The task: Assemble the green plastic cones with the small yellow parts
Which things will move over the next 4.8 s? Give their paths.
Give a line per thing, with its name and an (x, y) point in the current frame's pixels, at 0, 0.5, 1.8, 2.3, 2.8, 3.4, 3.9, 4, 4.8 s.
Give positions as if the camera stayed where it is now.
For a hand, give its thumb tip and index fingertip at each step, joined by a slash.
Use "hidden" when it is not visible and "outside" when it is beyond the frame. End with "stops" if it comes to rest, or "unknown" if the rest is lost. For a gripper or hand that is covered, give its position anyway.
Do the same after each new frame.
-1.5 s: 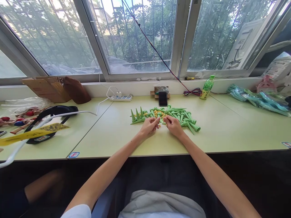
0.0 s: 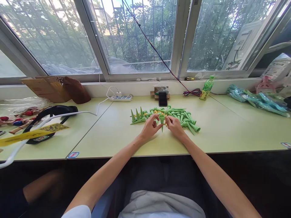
left hand: (163, 124)/(160, 118) (162, 125)/(161, 117) (155, 125)/(159, 120) (156, 122)/(158, 117) (158, 120)/(158, 116) (160, 120)/(159, 115) (162, 121)/(165, 123) (164, 123)/(165, 126) (166, 128)/(161, 127)

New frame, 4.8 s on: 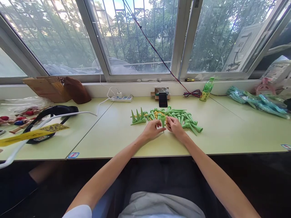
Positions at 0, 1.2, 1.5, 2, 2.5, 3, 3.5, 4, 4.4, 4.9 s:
left hand: (166, 129)/(161, 128) (159, 118)/(158, 115) (163, 121)/(161, 118) (167, 128)/(160, 121) (166, 127)/(160, 126) (163, 125)/(161, 121) (162, 120)/(161, 120) (163, 123)/(159, 118) (164, 124)/(161, 119) (160, 117)/(159, 130)

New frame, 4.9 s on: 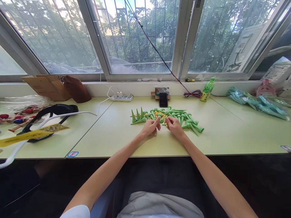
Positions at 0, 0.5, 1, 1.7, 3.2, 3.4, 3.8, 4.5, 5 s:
left hand: (160, 117)/(159, 130) (164, 123)/(161, 130) (165, 127)/(160, 127) (164, 126)/(161, 124) (164, 127)/(162, 124) (163, 126)/(163, 124) (162, 121)/(160, 120) (163, 124)/(160, 120) (164, 126)/(161, 120)

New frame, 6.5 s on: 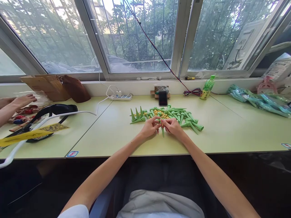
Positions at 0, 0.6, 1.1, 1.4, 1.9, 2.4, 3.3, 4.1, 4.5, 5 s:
small yellow part: hidden hidden (167, 124) (165, 124) (166, 124) (166, 124) (163, 124) stops
left hand: (164, 124)/(162, 120) (164, 123)/(163, 120) (160, 123)/(159, 119) (159, 125)/(159, 121) (159, 123)/(160, 119) (154, 119)/(158, 119) (158, 121)/(159, 121) (160, 123)/(160, 121) stops
right hand: (161, 120)/(164, 129) (160, 120)/(167, 128) (166, 115)/(169, 124) (166, 115)/(171, 124) (168, 117)/(168, 119) (168, 119)/(168, 123) (166, 124)/(166, 125) (167, 119)/(166, 121) stops

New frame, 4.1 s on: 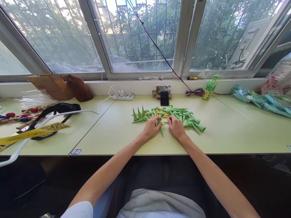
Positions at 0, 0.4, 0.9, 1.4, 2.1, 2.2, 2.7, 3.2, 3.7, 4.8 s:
right hand: (169, 119)/(168, 121) (169, 119)/(168, 121) (169, 119)/(167, 120) (169, 118)/(167, 120) (167, 118)/(167, 120) (167, 118)/(166, 120) (165, 119)/(165, 121) (164, 120)/(164, 122) (163, 122)/(163, 122) (163, 121)/(164, 126)

